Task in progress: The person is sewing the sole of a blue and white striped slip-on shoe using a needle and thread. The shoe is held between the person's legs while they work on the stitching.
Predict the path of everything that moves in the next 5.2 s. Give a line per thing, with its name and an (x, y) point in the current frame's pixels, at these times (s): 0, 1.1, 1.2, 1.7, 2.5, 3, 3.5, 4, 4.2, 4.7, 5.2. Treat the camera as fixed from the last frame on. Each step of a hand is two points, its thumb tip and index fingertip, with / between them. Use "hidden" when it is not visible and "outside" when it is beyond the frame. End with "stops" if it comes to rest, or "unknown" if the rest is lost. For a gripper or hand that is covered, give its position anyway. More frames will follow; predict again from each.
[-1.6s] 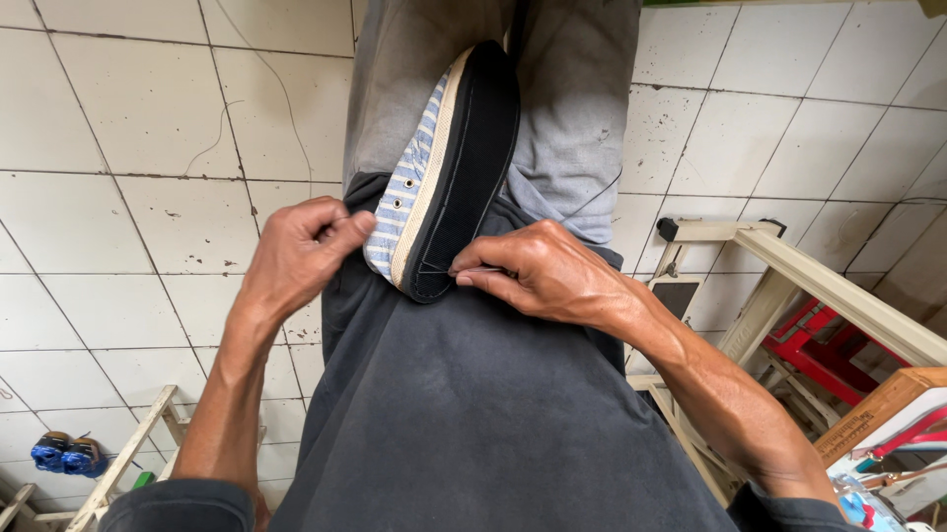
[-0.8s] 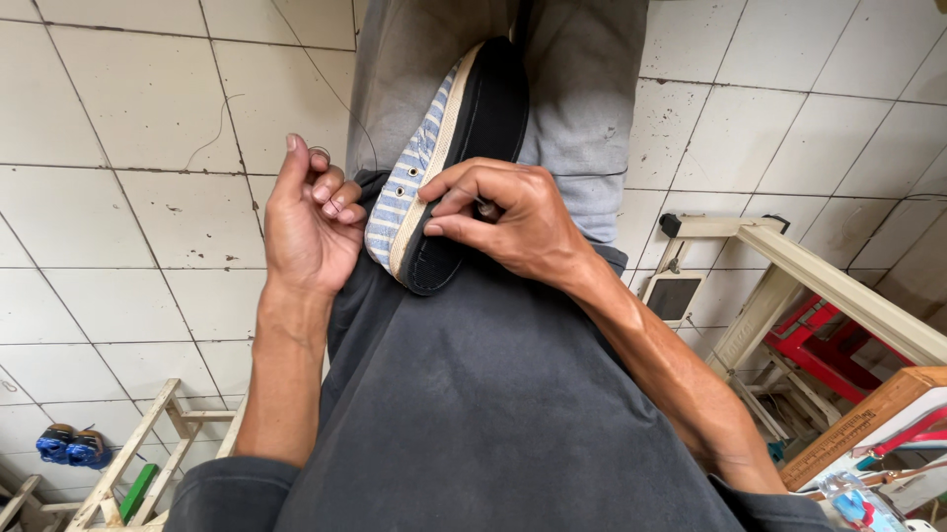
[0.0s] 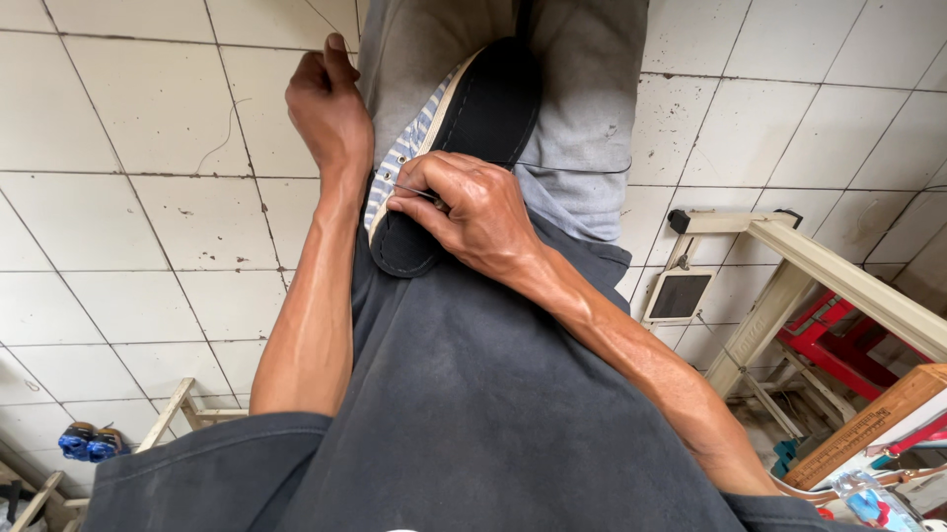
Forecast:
blue and white striped shoe: (456, 140) (487, 152) (481, 151) (483, 168) (468, 172) (465, 172) (467, 172) (466, 167) stops
sewing awl needle: (414, 194) (457, 206) (451, 207) (514, 240) (704, 212) (471, 259) (471, 263) (477, 257) stops
thin dark sewing thread: (318, 18) (214, 29) (232, 75) (346, 83) stops
left hand: (330, 37)/(351, 87) (265, 131)/(271, 146) (237, 177)/(216, 180) (448, 258)/(458, 197) (424, 281)/(444, 237) (429, 280)/(445, 231) (429, 279)/(446, 230) (434, 275)/(448, 224) (431, 271)/(445, 222) (431, 271)/(445, 223) (444, 278)/(450, 232)
right hand: (389, 198)/(411, 194) (423, 220)/(440, 219) (421, 220)/(434, 219) (464, 248)/(472, 242) (685, 215)/(690, 164) (500, 291)/(478, 254) (496, 292)/(477, 264) (500, 279)/(486, 261) (500, 276)/(486, 257) (497, 276)/(485, 256) (505, 275)/(489, 259)

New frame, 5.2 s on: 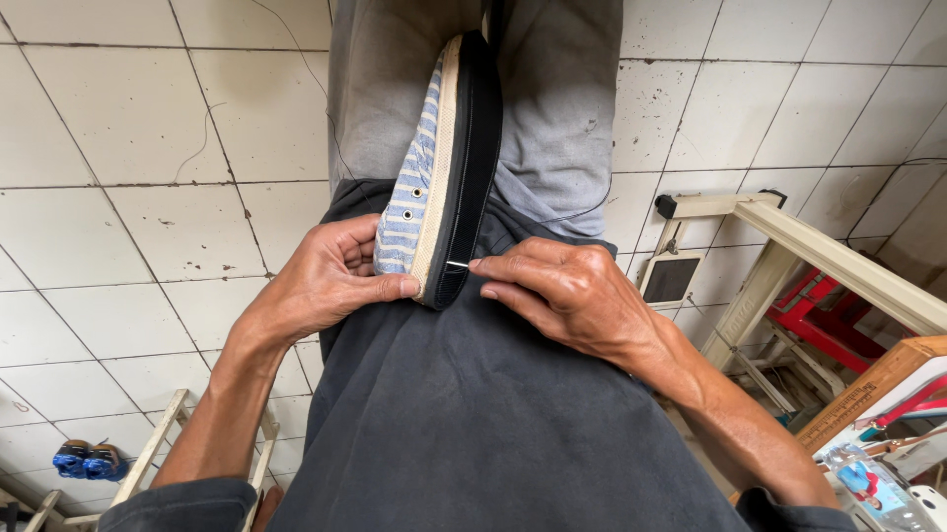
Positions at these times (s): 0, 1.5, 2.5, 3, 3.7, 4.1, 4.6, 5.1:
blue and white striped shoe: (444, 171) (418, 140) (493, 153) (501, 157) (495, 148) (491, 135) (478, 129) (459, 140)
sewing awl needle: (462, 265) (461, 235) (561, 223) (554, 233) (558, 229) (546, 214) (540, 206) (517, 213)
thin dark sewing thread: (320, 86) (320, 86) (320, 86) (308, 79) (280, 64) (290, 99) (294, 90) (308, 118)
left hand: (426, 288)/(430, 240) (417, 255)/(422, 220) (453, 220)/(473, 203) (442, 245)/(447, 241) (407, 197)/(419, 198) (485, 207)/(494, 215) (483, 205)/(474, 223) (457, 225)/(448, 243)
right hand: (486, 283)/(469, 268) (449, 248)/(448, 235) (538, 234)/(535, 219) (535, 243)/(535, 225) (533, 243)/(530, 226) (527, 228)/(522, 211) (518, 222)/(514, 204) (508, 227)/(507, 217)

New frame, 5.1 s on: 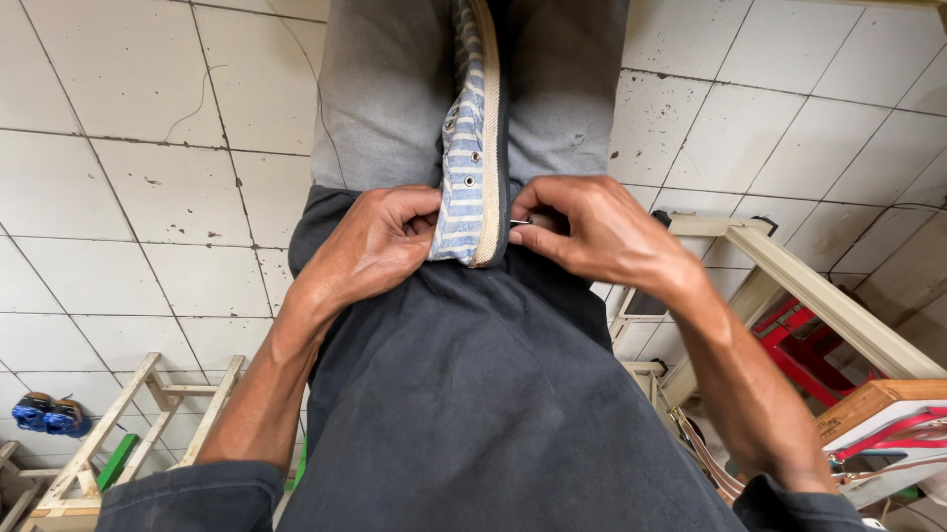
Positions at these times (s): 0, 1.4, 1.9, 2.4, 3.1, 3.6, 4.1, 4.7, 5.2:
blue and white striped shoe: (475, 140) (492, 145) (485, 145) (465, 139) (433, 170) (411, 164) stops
sewing awl needle: (525, 222) (524, 243) (538, 238) (522, 231) (508, 280) (443, 243) (453, 263) (424, 259) (413, 253)
thin dark sewing thread: (318, 96) (309, 99) (307, 89) (232, 89) (286, 74) (244, 78) (243, 84) (231, 84) (238, 88)
left hand: (462, 227)/(451, 244) (468, 247)/(452, 258) (465, 244)/(461, 252) (342, 155)/(349, 186) (388, 205)/(355, 262) (362, 214)/(332, 250) (361, 210)/(332, 244) (367, 212)/(321, 242) (366, 210)/(324, 236)
right hand: (514, 235)/(514, 225) (507, 256)/(513, 234) (511, 251)/(522, 222) (494, 241)/(501, 217) (466, 285)/(468, 268) (447, 257)/(438, 224) (465, 274)/(460, 266) (441, 268)/(434, 262) (427, 264)/(420, 256)

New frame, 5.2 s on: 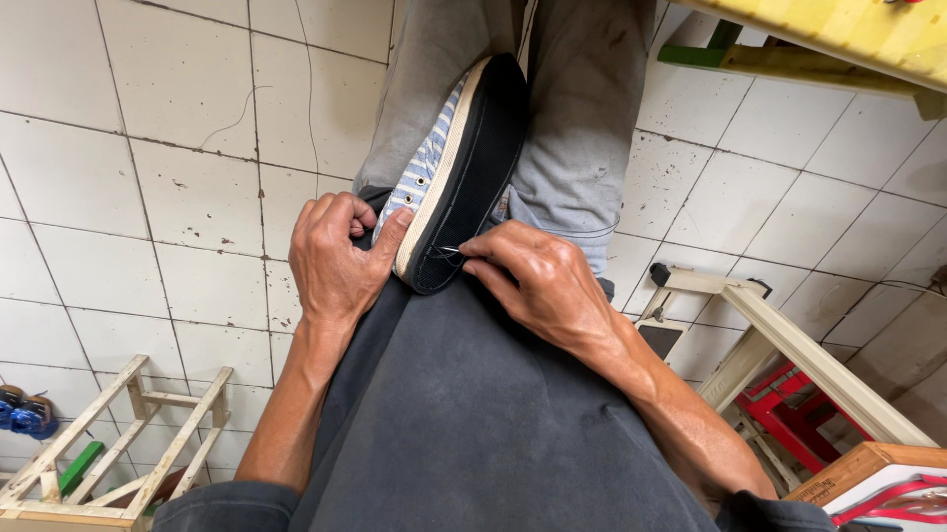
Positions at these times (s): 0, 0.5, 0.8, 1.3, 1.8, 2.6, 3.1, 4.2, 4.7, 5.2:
blue and white striped shoe: (457, 174) (458, 173) (458, 172) (459, 173) (461, 172) (463, 168) (457, 171) (456, 138) (456, 137) (475, 166)
sewing awl needle: (454, 251) (454, 259) (454, 251) (454, 256) (748, 145) (467, 233) (480, 253) (415, 184) (395, 191) (465, 216)
thin dark sewing thread: (311, 96) (310, 93) (306, 90) (309, 91) (615, 185) (582, 162) (586, 176) (372, 32) (334, 15) (326, 110)
left hand: (412, 211)/(369, 232) (410, 208)/(372, 230) (412, 207)/(373, 228) (412, 207)/(376, 228) (404, 205)/(377, 230) (403, 200)/(380, 228) (380, 201)/(366, 235) (345, 53)/(353, 104) (331, 55)/(338, 102) (275, 176)/(214, 142)
right hand: (466, 263)/(461, 255) (467, 273)/(460, 264) (468, 264)/(464, 254) (468, 269)/(461, 258) (741, 149)/(755, 145) (465, 249)/(456, 227) (466, 259)/(465, 256) (405, 184)/(404, 177) (396, 188)/(396, 187) (445, 217)/(437, 206)

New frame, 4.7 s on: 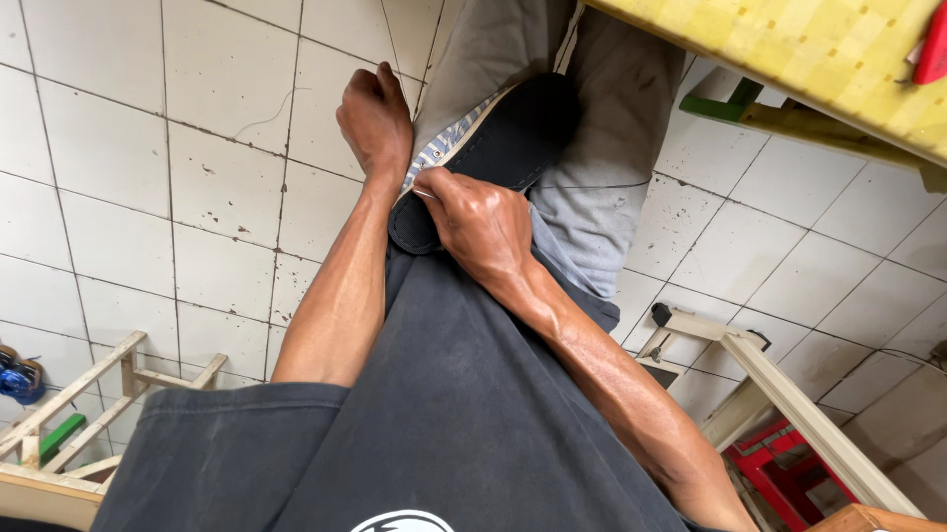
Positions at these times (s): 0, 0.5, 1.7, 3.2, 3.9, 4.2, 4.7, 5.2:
blue and white striped shoe: (488, 151) (504, 178) (472, 172) (490, 169) (488, 165) (491, 162) (544, 160) (567, 174)
sewing awl needle: (425, 194) (489, 224) (646, 254) (498, 256) (489, 246) hidden hidden hidden
thin dark sewing thread: (388, 30) (373, 113) (409, 119) stops
left hand: (380, 65)/(379, 108) (316, 167)/(266, 129) (434, 263)/(447, 225) (464, 269)/(475, 233) (463, 265)/(467, 238) (465, 258)/(469, 230) (532, 242)/(512, 228) (486, 214)/(489, 212)
right hand: (426, 191)/(426, 191) (470, 222)/(464, 212) (638, 261)/(649, 211) (517, 280)/(507, 259) (495, 261)/(495, 254) (487, 251)/(489, 245) (564, 242)/(564, 226) (590, 255)/(592, 246)

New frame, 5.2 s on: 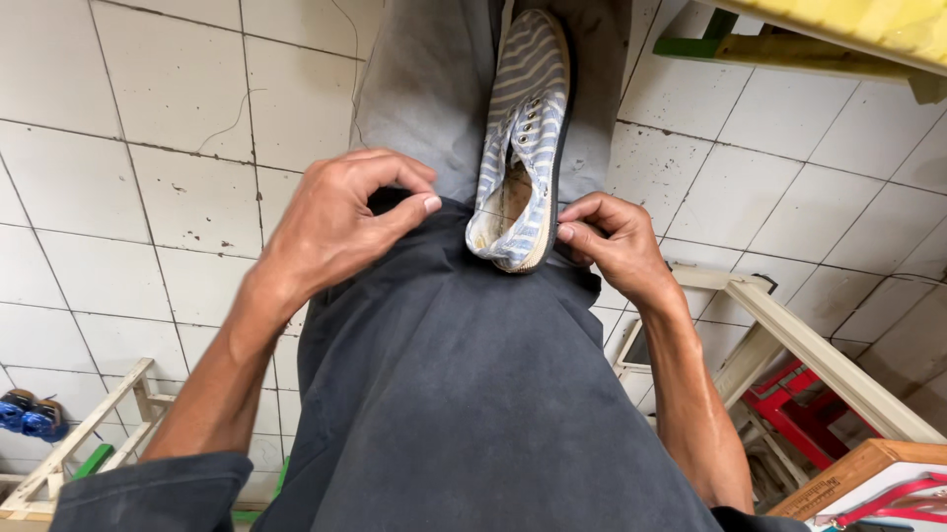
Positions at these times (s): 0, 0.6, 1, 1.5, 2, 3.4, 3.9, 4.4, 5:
blue and white striped shoe: (524, 145) (524, 141) (525, 146) (521, 145) (478, 190) (503, 184) (507, 187) (497, 186) (498, 175)
sewing awl needle: hidden (566, 214) (564, 217) (557, 218) (497, 267) (520, 273) (522, 277) (528, 281) (528, 273)
left hand: (429, 202)/(433, 201) (507, 201)/(514, 192) (508, 222)/(533, 221) (495, 230)/(516, 226) (433, 262)/(446, 271) (445, 262)/(465, 270) (449, 261)/(471, 273) (426, 248)/(437, 260) (487, 216)/(474, 236)
right hand: (560, 228)/(561, 218) (557, 224)/(559, 210) (554, 224)/(557, 207) (548, 227)/(551, 210) (492, 279)/(496, 262) (496, 287)/(500, 272) (498, 289)/(504, 278) (494, 285)/(507, 277) (497, 278)/(506, 265)

